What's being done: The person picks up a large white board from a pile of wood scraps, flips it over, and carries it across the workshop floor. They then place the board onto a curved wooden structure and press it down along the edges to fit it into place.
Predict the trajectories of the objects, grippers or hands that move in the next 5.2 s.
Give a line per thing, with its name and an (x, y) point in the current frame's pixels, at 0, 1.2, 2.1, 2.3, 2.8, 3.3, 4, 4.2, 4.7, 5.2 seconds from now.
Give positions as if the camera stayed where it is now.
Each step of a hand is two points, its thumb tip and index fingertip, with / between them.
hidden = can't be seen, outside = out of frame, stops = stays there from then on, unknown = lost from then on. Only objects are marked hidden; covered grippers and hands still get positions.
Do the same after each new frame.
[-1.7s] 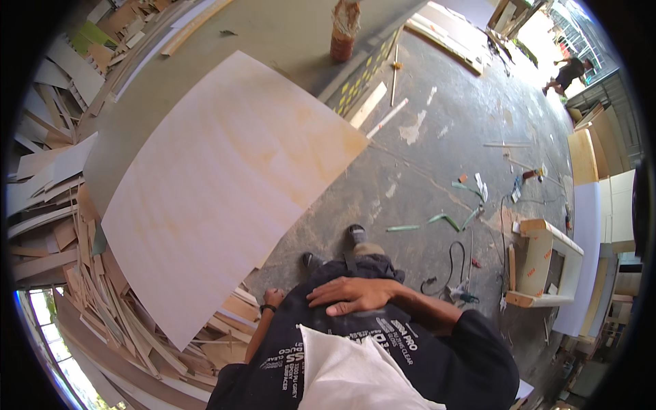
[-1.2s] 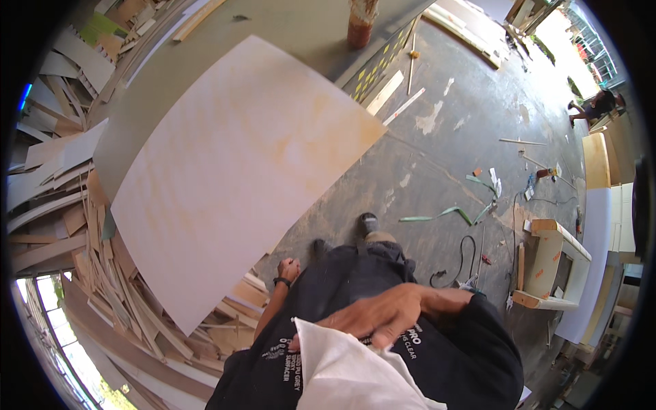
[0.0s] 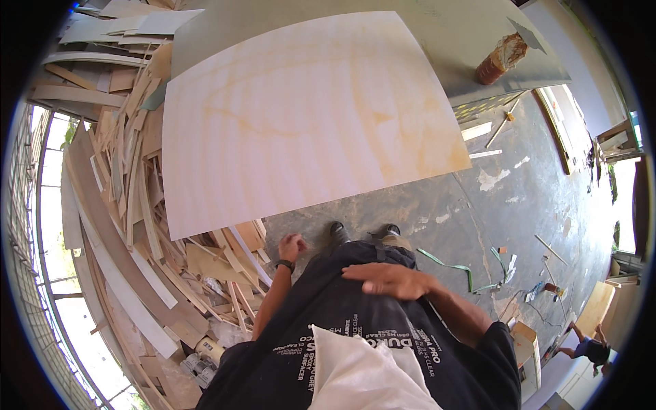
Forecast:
left hand: (298, 232)/(299, 234) (254, 221)/(269, 215) (305, 204)/(306, 206) (317, 203)/(318, 206) (332, 215)/(323, 191) (358, 227)/(354, 205) (453, 186)/(457, 158) (448, 194)/(452, 165) (453, 163)/(447, 141) (440, 164)/(439, 147)
right hand: (366, 286)/(350, 275) (400, 194)/(413, 181) (416, 244)/(415, 249) (416, 237)/(414, 242) (412, 246)/(410, 249) (424, 258)/(422, 260) (455, 261)/(453, 263) (466, 251)/(464, 256) (466, 221)/(463, 224) (477, 248)/(473, 252)

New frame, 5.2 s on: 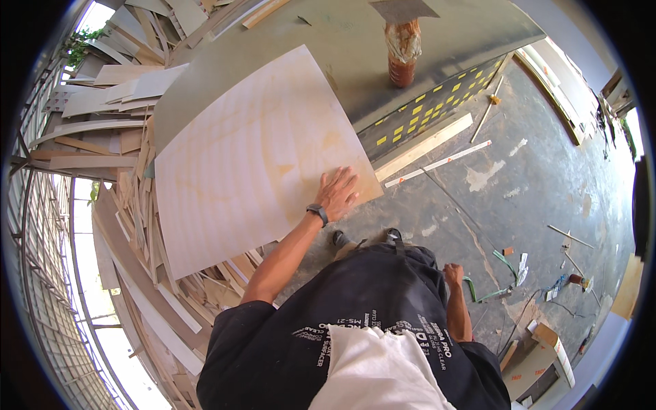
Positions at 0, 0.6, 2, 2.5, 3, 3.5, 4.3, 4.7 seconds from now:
large white laminate board: (256, 159) (256, 159) (256, 159) (256, 159) (256, 159) (252, 161) (179, 63) (186, 74)
left hand: (354, 196)/(354, 177) (306, 170)/(293, 156) (344, 219)/(337, 202) (364, 222)/(367, 194) (301, 247)/(289, 221) (233, 256)/(221, 234) (51, 177)/(49, 172) (38, 201)/(38, 200)
right hand: (446, 264)/(444, 268) (440, 254)/(438, 258) (431, 264)/(432, 268) (433, 256)/(432, 260) (432, 260)/(431, 264) (415, 236)/(415, 240) (377, 234)/(374, 240) (304, 190)/(303, 191)

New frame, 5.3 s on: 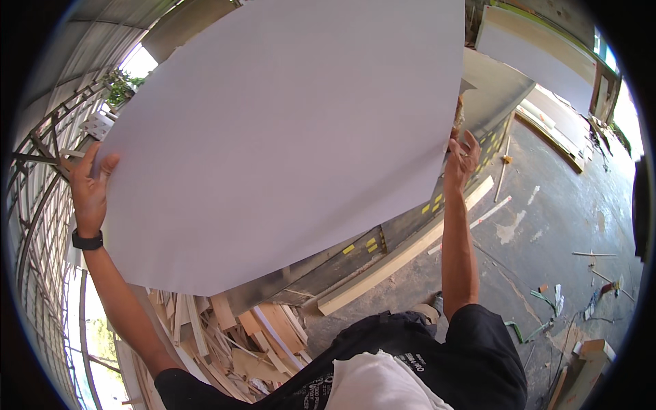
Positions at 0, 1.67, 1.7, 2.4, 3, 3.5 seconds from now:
large white laminate board: (282, 133) (449, 350) (458, 351) (476, 370) (472, 374) (457, 373)
left hand: (114, 154)/(109, 145) outside outside outside stops
right hand: (452, 143)/(459, 133) (597, 282)/(608, 258) (594, 292)/(605, 269) (595, 313)/(612, 272) (588, 342)/(606, 291) (554, 391)/(578, 342)

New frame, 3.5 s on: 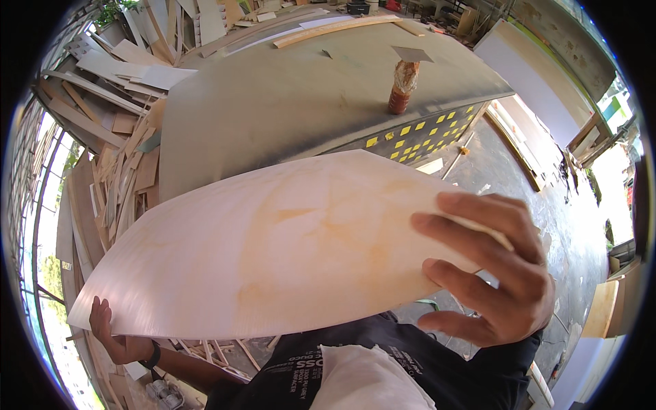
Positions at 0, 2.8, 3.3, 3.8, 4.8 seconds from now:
large white laminate board: (292, 244) hidden hidden (602, 248) (625, 275)
right hand: (418, 326)/(452, 266) (366, 216)/(357, 219) (493, 253)/(472, 244) (540, 303)/(534, 289) (578, 331)/(576, 341)

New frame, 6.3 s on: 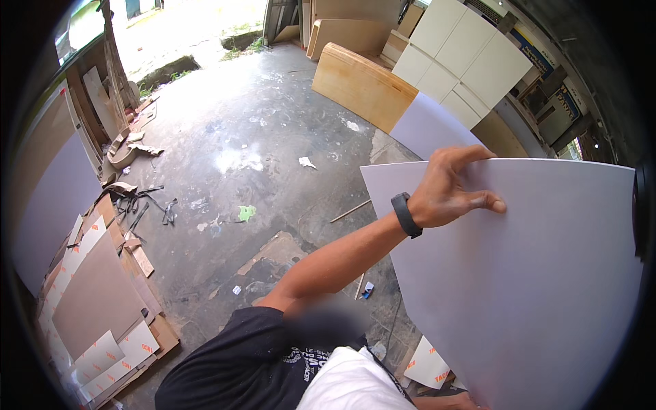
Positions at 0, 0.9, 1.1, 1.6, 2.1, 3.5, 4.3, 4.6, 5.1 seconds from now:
large white laminate board: (507, 292) (442, 112) (421, 83) (400, 46) (387, 20) (385, 33) (383, 36) (381, 34) (374, 39)
left hand: (502, 213)/(494, 169) (438, 38)/(435, 25) (435, 32)/(434, 20) (423, 17)/(422, 11) (379, 18)/(378, 13) (349, 20)/(349, 17) (351, 21)/(351, 18) (350, 20)/(350, 17) (348, 15)/(348, 12)
right hand: (501, 351)/(503, 340) (471, 220)/(470, 228) (448, 175)/(445, 181) (408, 111)/(403, 114) (407, 101)/(409, 107) (412, 42)/(414, 43) (407, 46)/(411, 47) (419, 56)/(423, 57) (404, 83)/(403, 90)

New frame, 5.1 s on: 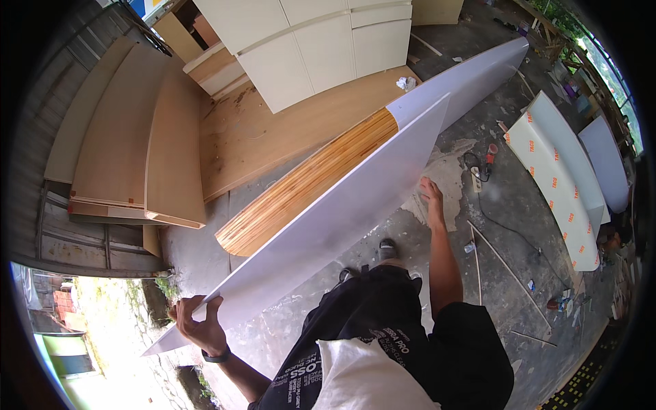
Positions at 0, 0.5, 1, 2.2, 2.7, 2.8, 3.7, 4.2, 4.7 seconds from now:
large white laminate board: (323, 231) (231, 162) (156, 163) (186, 276) (294, 142) (292, 95) (318, 143) (335, 191) (339, 225)
left hand: (216, 297)/(204, 301) (113, 320)/(113, 319) (109, 374)/(110, 368) (126, 304)/(105, 283) outside/(143, 4) unknown
right hand: (430, 177)/(425, 175) (385, 216)/(380, 222) (367, 148)/(348, 138) (125, 241)/(125, 204) (387, 63)/(445, 37) (434, 149)/(460, 140) (474, 109)/(466, 114) (439, 111)/(445, 128) (421, 144)/(432, 152)

